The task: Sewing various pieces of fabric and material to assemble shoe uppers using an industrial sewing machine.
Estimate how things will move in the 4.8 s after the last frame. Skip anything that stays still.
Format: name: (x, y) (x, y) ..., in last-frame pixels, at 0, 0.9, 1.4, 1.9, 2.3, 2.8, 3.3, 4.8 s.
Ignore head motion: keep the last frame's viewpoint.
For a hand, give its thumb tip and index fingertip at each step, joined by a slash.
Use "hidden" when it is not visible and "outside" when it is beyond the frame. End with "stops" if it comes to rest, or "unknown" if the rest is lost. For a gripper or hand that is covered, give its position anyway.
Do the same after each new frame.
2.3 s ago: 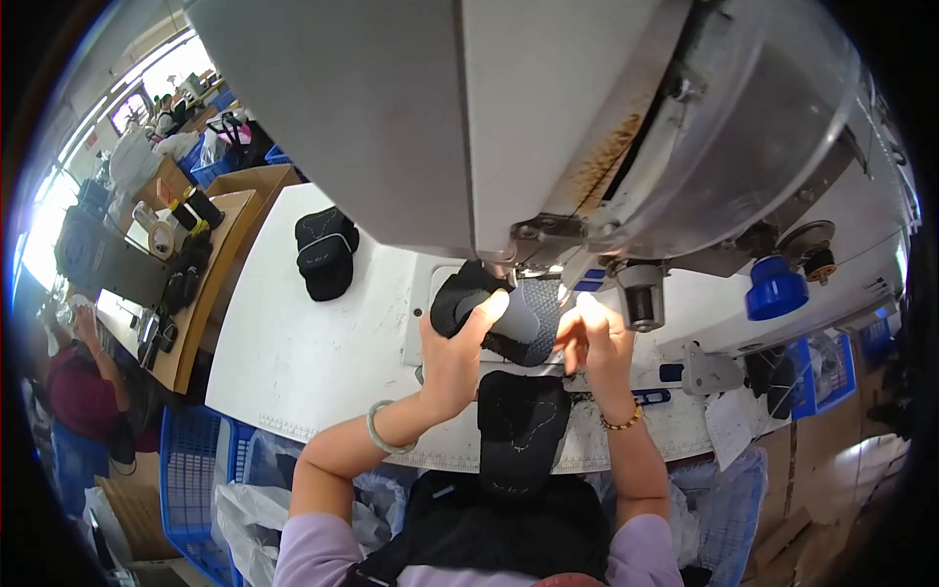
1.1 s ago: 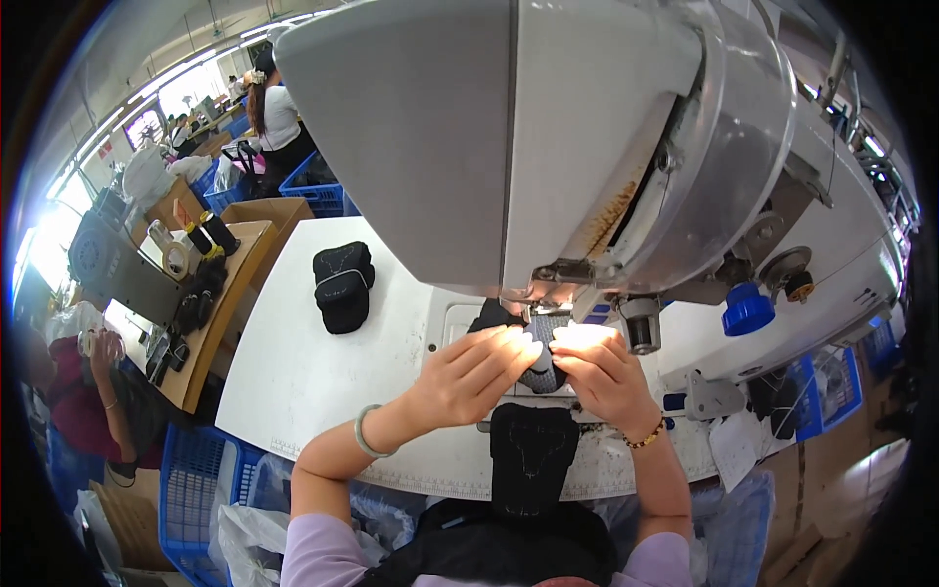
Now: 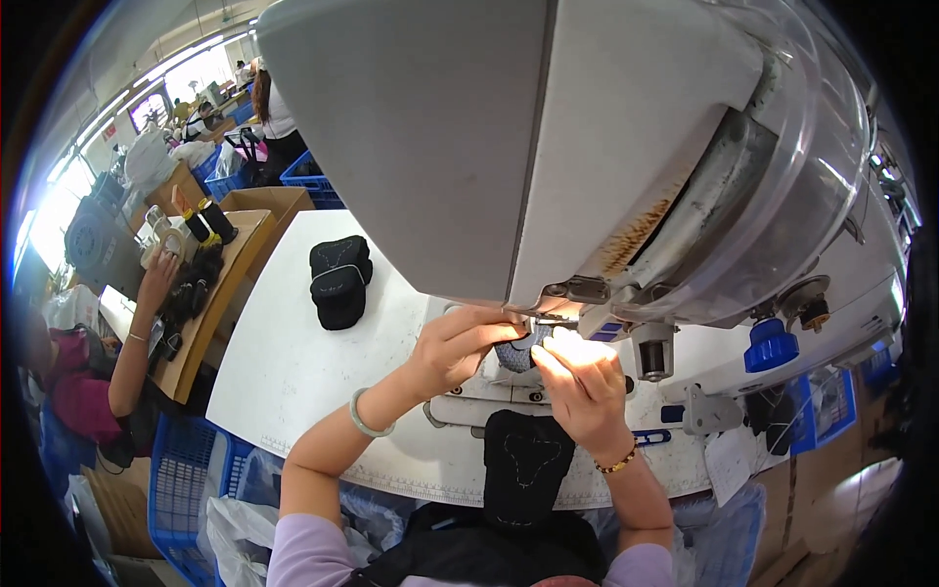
black mesh shoe tongue with patch: (519, 343) (526, 334) (534, 338) (529, 335) (506, 360) (531, 368) (535, 353) (500, 327)
left hand: (495, 339)/(514, 328) (496, 345)/(508, 328) (488, 345)/(510, 334) (502, 369)/(511, 345) (484, 365)/(515, 336) (505, 384)/(524, 343) (498, 361)/(519, 334) (508, 301)/(513, 286)
right hand: (550, 370)/(537, 356) (536, 371)/(531, 354) (540, 366)/(537, 351) (546, 361)/(546, 344) (550, 358)/(554, 344) (552, 392)/(549, 387) (547, 384)/(540, 374) (543, 368)/(537, 350)

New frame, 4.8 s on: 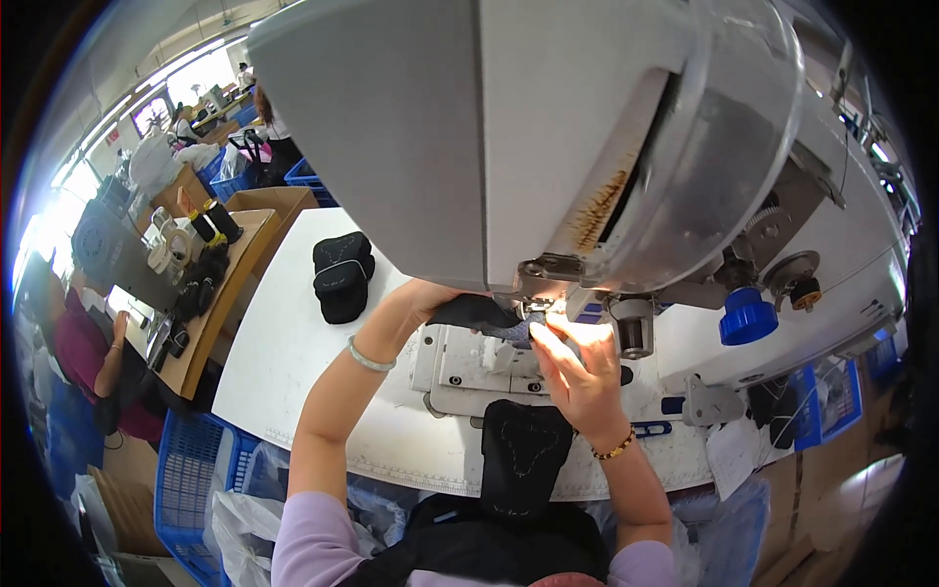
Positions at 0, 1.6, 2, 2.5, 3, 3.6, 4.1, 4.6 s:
black mesh shoe tongue with patch: (493, 317) (501, 345) (502, 351) (527, 354) (514, 347) (516, 341) (435, 309) (367, 372)
left hand: (501, 291)/(506, 277) (497, 337)/(508, 329) (494, 339)/(501, 327) (525, 350)/(524, 336) (501, 321)/(507, 313) (495, 310)/(511, 312) (416, 291)/(421, 283) (491, 439)/(493, 403)
right hand: (537, 357)/(530, 339) (546, 371)/(524, 362) (558, 376)/(529, 365) (570, 357)/(568, 336) (577, 360)/(555, 344) (581, 360)/(564, 346) (621, 357)/(623, 338) (613, 379)/(620, 362)

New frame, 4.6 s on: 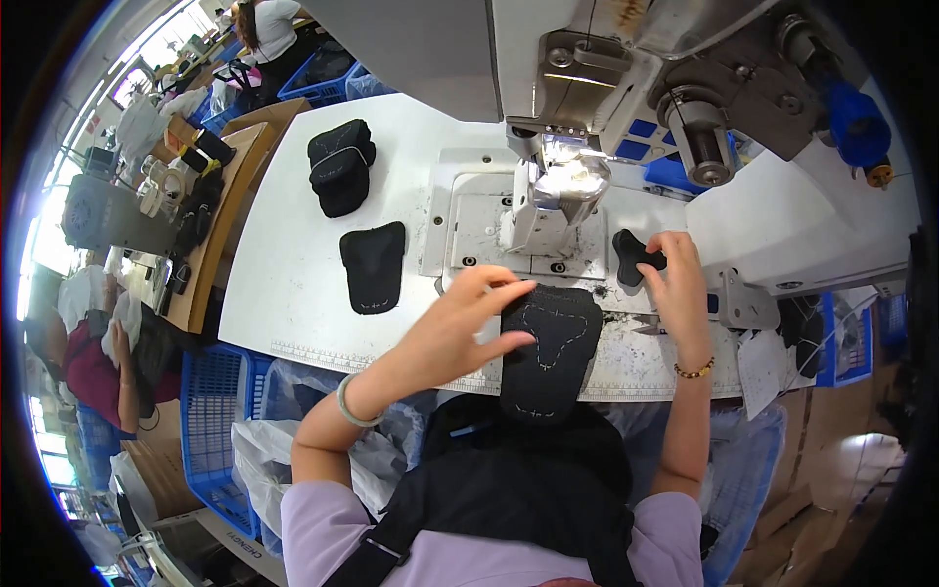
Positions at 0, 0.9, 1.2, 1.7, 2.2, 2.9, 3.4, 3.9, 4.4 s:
black mesh shoe tongue: (549, 352) (547, 281) (546, 280) (544, 281) (547, 265) (530, 209) (536, 219) (532, 225) (537, 216)
small black T-shaped patch: (634, 257) (544, 280) (550, 253) (549, 244) (549, 239) (525, 176) (526, 181) stops
left hand: (511, 327)/(513, 284) (517, 236)/(519, 237) (541, 256)/(547, 234) (547, 254)/(549, 250) (541, 240)/(547, 243) (507, 156)/(521, 158) (518, 156)/(531, 152) (520, 180)/(525, 174) (514, 175)/(521, 168)
right hand: (644, 265)/(652, 247) (563, 290)/(581, 283) (571, 255)/(593, 258) (572, 243)/(591, 251) (604, 254)/(615, 248) (559, 237)/(543, 197) (544, 246)/(548, 202) (548, 251)/(544, 205) (585, 248)/(555, 213)

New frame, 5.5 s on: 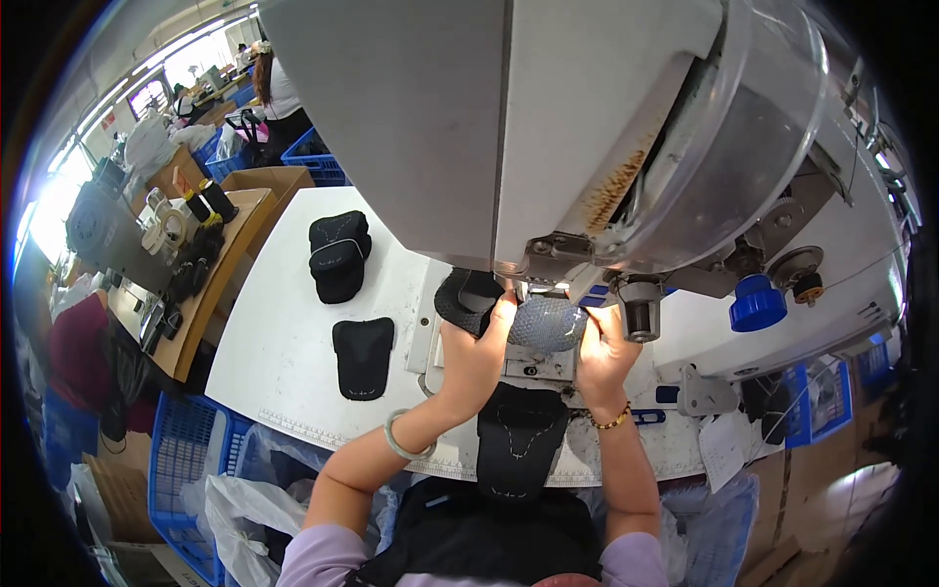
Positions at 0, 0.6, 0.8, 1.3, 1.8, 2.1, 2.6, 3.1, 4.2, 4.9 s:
black mesh shoe tongue: (516, 314) (513, 314) (510, 312) (501, 320) (509, 325) (500, 323) (517, 323) (520, 324) (519, 320) (513, 313)
small black T-shaped patch: (483, 292) (487, 293) (480, 302) (488, 322) (505, 327) (505, 323) (511, 329) (519, 330) hidden hidden
left hand: (507, 299)/(514, 291) (463, 291)/(488, 296) (486, 272)/(493, 267) (488, 298)/(496, 291) (497, 310)/(501, 310) (470, 310)/(477, 308) (491, 339)/(509, 306) (494, 333)/(517, 316) (487, 323)/(509, 305) (483, 309)/(498, 296)
right hand: (583, 331)/(586, 316) (585, 291)/(576, 289) (591, 293)/(581, 296) (580, 314)/(590, 303) (571, 331)/(588, 318) (543, 351)/(540, 337) (545, 353)/(535, 340) (545, 349)/(546, 343) (536, 351)/(526, 337) (528, 335)/(530, 310)

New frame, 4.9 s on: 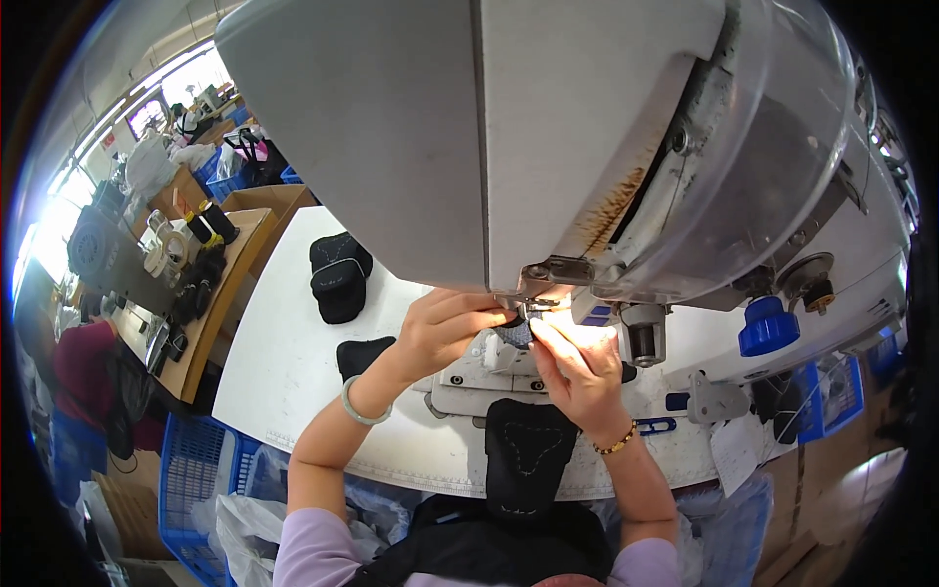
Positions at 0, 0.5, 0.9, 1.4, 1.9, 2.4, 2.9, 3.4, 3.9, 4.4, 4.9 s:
black mesh shoe tongue: (518, 329) (529, 326) (526, 330) (496, 342) (531, 355) (531, 345) (523, 333) (515, 325) (487, 320) (496, 338) (500, 346)
left hand: (488, 326)/(502, 312) (487, 337)/(511, 320) (492, 343)/(510, 327) (482, 346)/(511, 321) (501, 363)/(520, 333) (497, 354)/(521, 323) (497, 336)/(508, 315) (485, 314)/(488, 297) (497, 287)/(504, 280) (495, 306)/(508, 301) (499, 316)/(508, 317)
right hand: (535, 351)/(535, 326) (537, 360)/(535, 345) (542, 350)/(544, 329) (541, 346)/(550, 329) (537, 387)/(533, 382) (543, 373)/(541, 367) (542, 360)/(533, 345) (541, 348)/(541, 327) (538, 351)/(537, 339) (524, 363)/(509, 353) (535, 369)/(518, 356)

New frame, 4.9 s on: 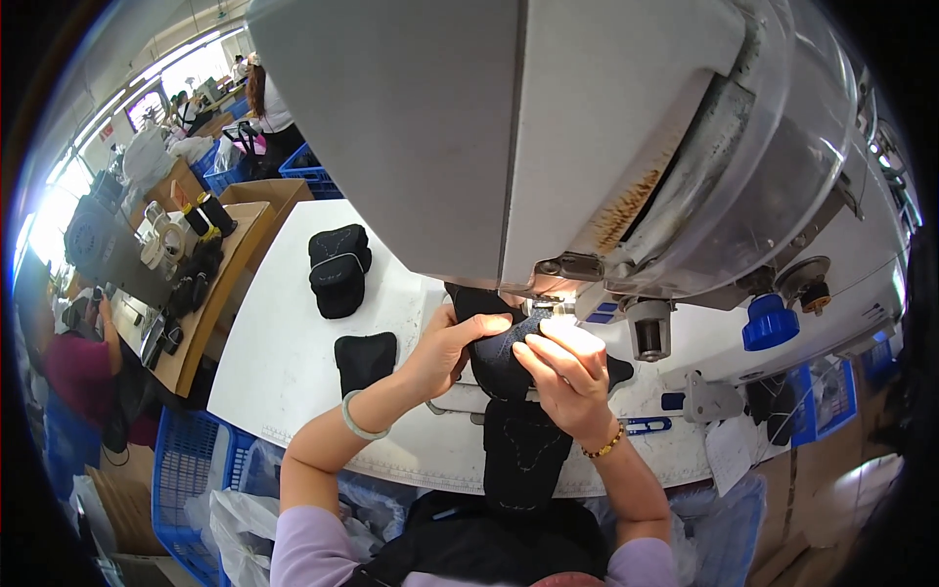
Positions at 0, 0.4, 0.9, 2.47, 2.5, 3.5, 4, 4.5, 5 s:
black mesh shoe tongue: (500, 343) (508, 344) (534, 348) (520, 334) (521, 334) (377, 375) stops
black mesh shoe tongue: (525, 453) (525, 453) (525, 453) (525, 453) (525, 453) (525, 453) (529, 457) (522, 407) (515, 406)
small black T-shaped patch: hidden (498, 348) (517, 344) (504, 313) (505, 313) (377, 359) stops
small black T-shaped patch: (619, 371) (619, 371) (619, 371) (619, 371) (619, 371) (607, 372) (606, 373) (537, 408) (517, 394)
left hand: (499, 313)/(507, 315) (494, 326)/(506, 322) (530, 345)/(532, 338) (487, 294)/(504, 291) (488, 293)/(504, 290) (497, 425)/(499, 389) (512, 430)/(509, 417) (505, 366)/(512, 356) (513, 378)/(524, 371)
right hand: (533, 367)/(517, 353) (549, 369)/(532, 357) (576, 351)/(568, 333) (598, 339)/(593, 323) (601, 337)/(596, 320) (609, 370)/(618, 350) (608, 370)/(618, 353) (538, 394)/(557, 362) (532, 380)/(561, 352)

